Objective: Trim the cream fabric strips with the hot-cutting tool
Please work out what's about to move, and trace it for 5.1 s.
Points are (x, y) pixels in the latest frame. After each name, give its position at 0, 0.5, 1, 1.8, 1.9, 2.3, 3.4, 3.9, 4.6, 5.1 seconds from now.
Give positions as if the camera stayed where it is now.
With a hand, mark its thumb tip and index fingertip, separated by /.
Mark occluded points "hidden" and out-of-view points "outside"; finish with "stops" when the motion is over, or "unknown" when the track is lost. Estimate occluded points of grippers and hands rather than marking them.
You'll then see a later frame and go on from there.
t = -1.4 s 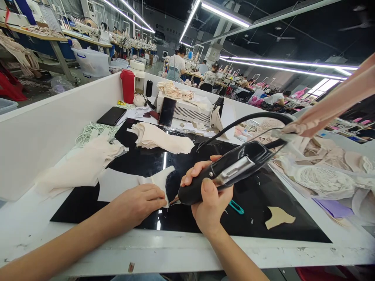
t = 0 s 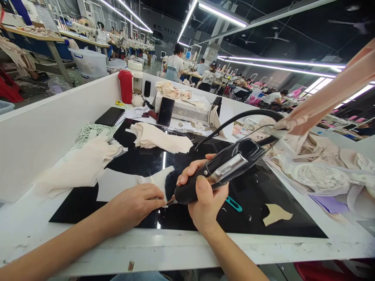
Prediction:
black hot-cutting tool: (218, 171) (218, 173) (222, 179) (217, 151) (219, 151) (219, 150) (224, 153) (225, 157) (224, 156) (214, 156)
cream fabric piece: (134, 183) (134, 183) (134, 184) (124, 191) stops
left hand: (155, 204)/(167, 207) (155, 201)/(166, 204) (153, 208)/(167, 212) (171, 197)/(176, 191) (171, 197)/(176, 190) (166, 197)/(174, 189) (165, 195)/(175, 189) (163, 194)/(173, 193) (157, 194)/(168, 198) (157, 195)/(169, 197)
right hand: (198, 174)/(208, 160) (195, 176)/(206, 162) (194, 186)/(206, 171) (200, 150)/(209, 149) (199, 151)/(209, 149) (199, 151)/(210, 147) (204, 154)/(214, 147) (204, 156)/(215, 150) (206, 154)/(216, 147) (198, 155)/(207, 148)

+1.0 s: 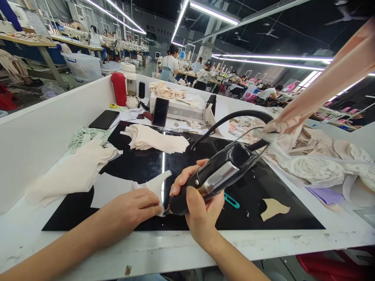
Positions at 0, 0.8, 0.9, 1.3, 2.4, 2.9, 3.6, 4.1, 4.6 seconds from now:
black hot-cutting tool: (213, 178) (210, 150) (211, 149) (212, 149) (216, 152) (217, 155) (216, 155) (206, 155) (213, 156)
cream fabric piece: (130, 187) (119, 195) stops
left hand: (150, 210)/(164, 213) (168, 198)/(173, 191) (168, 198)/(173, 191) (163, 198)/(171, 190) (162, 197)/(172, 190) (160, 195)/(170, 194) (153, 196)/(165, 199) stops
right hand: (185, 187)/(197, 170) (192, 149)/(202, 148) (192, 150)/(202, 148) (192, 150)/(203, 146) (196, 153)/(207, 146) (196, 156)/(207, 148) (198, 153)/(208, 146) (190, 155)/(200, 147) (196, 157)/(206, 149)

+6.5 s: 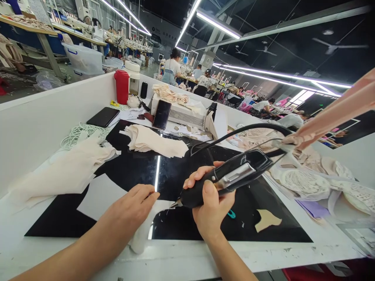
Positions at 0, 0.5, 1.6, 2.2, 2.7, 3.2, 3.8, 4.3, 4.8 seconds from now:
black hot-cutting tool: (224, 179) (231, 188) (232, 196) (223, 179) (216, 179) (206, 171) (214, 183) (211, 176) (205, 173)
left hand: (143, 202)/(156, 197) (129, 215)/(149, 213) (157, 253)/(162, 212) (148, 263)/(161, 217) (147, 265)/(162, 219) (147, 263)/(160, 219) (143, 248)/(156, 220) (144, 249)/(156, 223) (142, 247)/(156, 224)
right hand: (205, 178)/(215, 167) (208, 188)/(218, 175) (209, 198)/(218, 181) (201, 178)/(211, 166) (195, 180)/(204, 168) (183, 173)/(194, 163) (188, 188)/(198, 180) (188, 179)/(199, 165) (184, 173)/(194, 161)

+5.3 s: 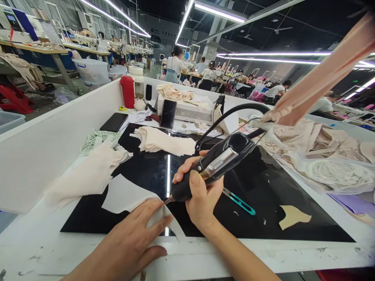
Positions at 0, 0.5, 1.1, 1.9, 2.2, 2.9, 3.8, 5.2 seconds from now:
black hot-cutting tool: (212, 166) (237, 159) (246, 191) (242, 185) (242, 184) (243, 185) (237, 185) (227, 172)
left hand: (163, 242)/(173, 218) (129, 218)/(158, 209) (154, 213)/(161, 209) (167, 221)/(173, 222) (168, 225)/(177, 224) (164, 222)/(175, 220) (162, 221)/(176, 218) (159, 224)/(173, 220)
right hand: (190, 169)/(202, 157) (211, 160)/(220, 152) (223, 202)/(225, 176) (217, 194)/(222, 173) (218, 195)/(222, 171) (219, 195)/(223, 173) (219, 197)/(222, 173) (206, 176)/(214, 162)

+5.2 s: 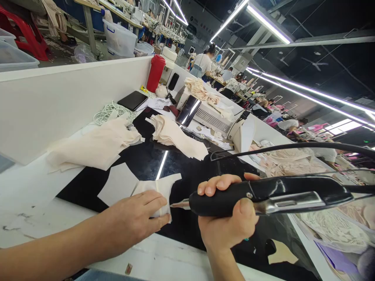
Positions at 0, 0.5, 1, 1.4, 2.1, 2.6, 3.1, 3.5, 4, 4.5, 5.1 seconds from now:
black hot-cutting tool: (267, 197) (269, 205) (275, 210) (277, 209) (275, 205) (258, 194) (249, 186) (259, 194) (265, 197) (265, 194) (253, 183)
cream fabric piece: (137, 190) (135, 201) (137, 196) (141, 199) (144, 200) (144, 197) (144, 198) (147, 217) (145, 215) stops
left hand: (154, 217)/(170, 218) (163, 237)/(171, 227) (153, 205)/(169, 210) (143, 205)/(164, 209) (145, 204)/(162, 212) (146, 207)/(165, 211) (150, 214)/(165, 212) (160, 199)/(168, 200) (154, 197)/(159, 202) (147, 213)/(163, 210) (147, 212)/(162, 211)
right hand: (240, 192)/(246, 178) (243, 205)/(246, 184) (243, 208)/(248, 188) (245, 212)/(251, 188) (244, 209)/(250, 186) (217, 188)/(242, 180) (212, 180)/(235, 176) (229, 193)/(237, 185) (237, 197)/(238, 185) (236, 195)/(241, 179) (224, 181)/(233, 168)

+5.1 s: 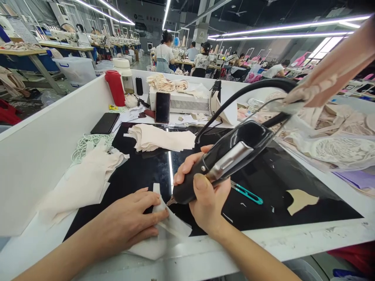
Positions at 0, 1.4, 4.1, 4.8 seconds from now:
black hot-cutting tool: (221, 162) (211, 159) (250, 147) (250, 147)
cream fabric piece: (153, 231) (152, 232) (161, 171) (164, 139)
right hand: (192, 173)/(203, 153) (184, 167)/(194, 151) (159, 166)/(159, 166) (182, 136)/(180, 131)

